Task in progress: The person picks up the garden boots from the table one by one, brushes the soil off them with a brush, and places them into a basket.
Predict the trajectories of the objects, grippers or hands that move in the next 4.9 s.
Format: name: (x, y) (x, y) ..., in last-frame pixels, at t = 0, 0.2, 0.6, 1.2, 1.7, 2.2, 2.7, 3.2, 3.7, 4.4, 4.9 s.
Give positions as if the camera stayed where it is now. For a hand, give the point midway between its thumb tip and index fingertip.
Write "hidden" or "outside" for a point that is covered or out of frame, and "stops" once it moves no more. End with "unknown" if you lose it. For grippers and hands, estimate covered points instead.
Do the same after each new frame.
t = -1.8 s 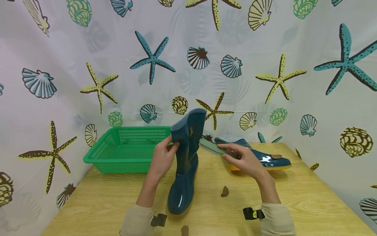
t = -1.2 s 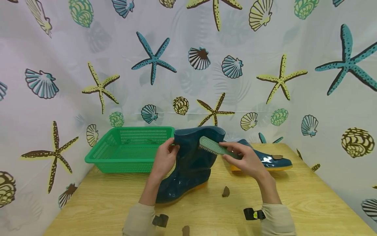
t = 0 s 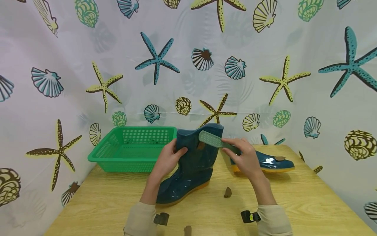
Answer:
pale green scrub brush: (217, 142) (216, 145) (218, 146) (220, 144) (218, 147) (221, 145) (220, 147) (222, 145) (219, 148) (219, 146) (223, 152)
left hand: (188, 144) (188, 144) (188, 144) (188, 143) (188, 144) (188, 144) (188, 145) (188, 144) (189, 144) (187, 155) (185, 162)
right hand: (222, 144) (221, 146) (222, 147) (223, 146) (222, 148) (225, 147) (224, 149) (225, 147) (223, 150) (224, 148) (226, 153)

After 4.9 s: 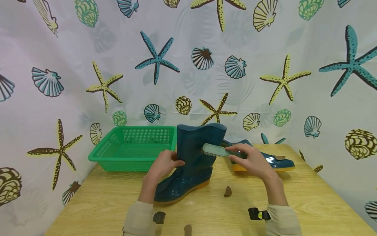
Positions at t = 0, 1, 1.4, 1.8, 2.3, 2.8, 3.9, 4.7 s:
blue rubber boot with yellow sole: (193, 163) (195, 148) (192, 140) (178, 136) (169, 125) (154, 115) (156, 134) (154, 134)
pale green scrub brush: (223, 151) (228, 144) (229, 142) (229, 142) (234, 140) (233, 139) (230, 140) (227, 141)
left hand: (185, 161) (186, 146) (181, 139) (168, 133) (157, 121) (143, 113) (146, 129) (150, 139)
right hand: (226, 152) (232, 146) (234, 145) (233, 145) (238, 144) (238, 143) (235, 143) (232, 145)

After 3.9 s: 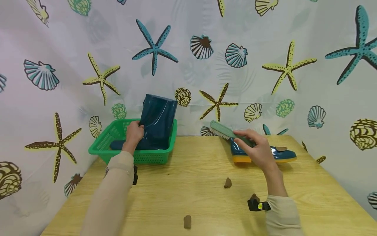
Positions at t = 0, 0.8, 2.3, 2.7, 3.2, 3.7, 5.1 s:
blue rubber boot with yellow sole: (254, 148) (254, 148) (254, 148) (254, 148) (257, 149) (255, 150) (241, 147)
pale green scrub brush: (230, 133) (227, 134) (236, 133) (241, 131) (243, 131) (243, 131) (246, 131)
left hand: (145, 123) (149, 132) (203, 127) (221, 135) (233, 142) (233, 148) (217, 140)
right hand: (234, 136) (231, 137) (240, 136) (245, 135) (247, 135) stops

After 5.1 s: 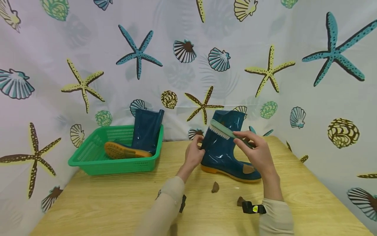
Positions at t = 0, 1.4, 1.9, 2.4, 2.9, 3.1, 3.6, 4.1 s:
blue rubber boot with yellow sole: (224, 151) (190, 155) (184, 158) stops
pale green scrub brush: (230, 134) (219, 136) (209, 139) (203, 139) (202, 141) (201, 139) (193, 143) (195, 145)
brown soil clump: hidden (187, 137) (181, 141) (179, 140) (180, 138) (180, 139) hidden hidden
left hand: (204, 143) (177, 152) (173, 155) (173, 157) (173, 151) (173, 153) (173, 157) (173, 158)
right hand: (233, 137) (223, 139) (215, 141) (209, 142) (208, 143) (208, 142) (200, 143) (201, 146)

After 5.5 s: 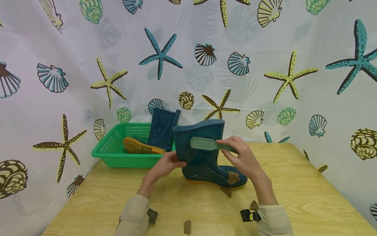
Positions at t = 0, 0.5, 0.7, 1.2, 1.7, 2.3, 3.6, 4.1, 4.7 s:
pale green scrub brush: (211, 144) (214, 146) (215, 144) (213, 145) (216, 146) (216, 147) (224, 151) (227, 149) (233, 151)
brown soil clump: hidden (192, 144) (193, 143) (193, 143) (193, 144) (193, 145) (199, 150) (197, 196) (188, 199)
right hand: (219, 146) (220, 147) (222, 146) (220, 147) (223, 147) (222, 147) (230, 150) (233, 149) (238, 150)

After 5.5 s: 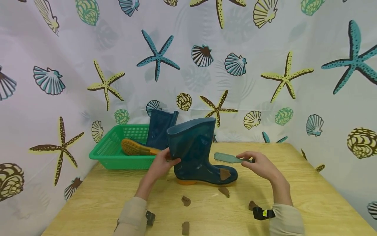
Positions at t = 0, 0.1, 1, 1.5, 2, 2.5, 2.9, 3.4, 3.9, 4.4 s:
pale green scrub brush: (232, 159) (233, 161) (233, 166) (233, 164) (233, 165) (234, 165) (234, 168) (237, 170) (239, 171) (237, 167)
right hand: (237, 158) (237, 159) (237, 165) (237, 163) (237, 164) (238, 164) (239, 167) (241, 170) (243, 170) (242, 165)

